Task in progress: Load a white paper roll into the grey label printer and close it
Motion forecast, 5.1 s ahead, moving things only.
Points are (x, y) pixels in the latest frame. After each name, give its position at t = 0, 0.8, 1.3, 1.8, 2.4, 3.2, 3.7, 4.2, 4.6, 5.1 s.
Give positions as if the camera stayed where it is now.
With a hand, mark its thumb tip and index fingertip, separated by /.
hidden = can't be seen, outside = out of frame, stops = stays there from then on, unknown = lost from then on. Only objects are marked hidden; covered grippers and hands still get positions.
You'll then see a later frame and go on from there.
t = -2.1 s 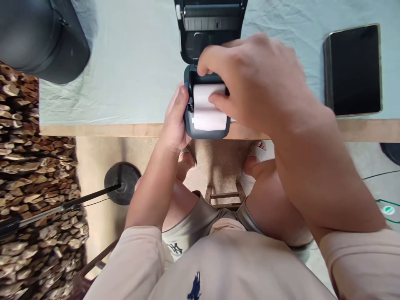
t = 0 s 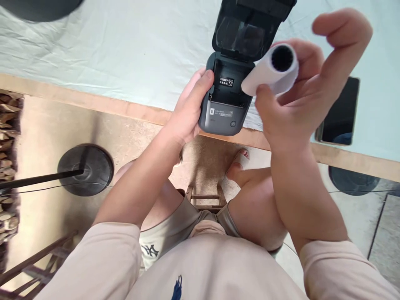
grey label printer: (230, 77) (228, 73) (228, 89) (226, 90) (235, 82) (233, 76) stops
white paper roll with narrow core: hidden (316, 79) (316, 79) (316, 79) (316, 79) (316, 79) (315, 73) (334, 57) (359, 48) (348, 70)
white paper roll with wide black core: (272, 71) (228, 91) (226, 111) (224, 110) (236, 94) (295, 79) (277, 92) stops
left hand: (210, 69)/(228, 75) (223, 95)/(224, 74) (223, 96)/(222, 56) (199, 67)/(223, 63) (218, 73)/(237, 75) (214, 72)/(228, 69) (216, 72)/(231, 81) (217, 73)/(231, 80) (218, 73)/(230, 81) (218, 74)/(234, 76)
right hand: (263, 87)/(300, 35) (253, 92)/(249, 85) (247, 73)/(249, 49) (245, 79)/(257, 43) (258, 70)/(265, 71) (288, 79)/(287, 72) (307, 85)/(317, 63) (322, 64)/(361, 40) (378, 50)/(388, 43) (343, 68)/(360, 53)

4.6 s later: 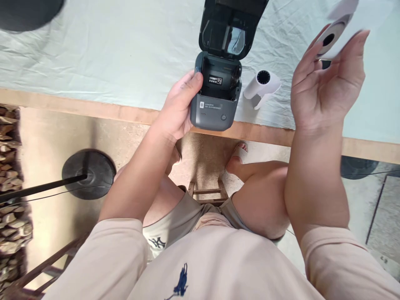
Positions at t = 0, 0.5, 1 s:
white paper roll with narrow core: (338, 33) (328, 57) (322, 53)
left hand: (201, 70)/(214, 78) (201, 71)/(218, 72) (205, 71)/(218, 71)
right hand: (359, 34)/(366, 26) (326, 54)/(340, 38) (294, 75)/(323, 23)

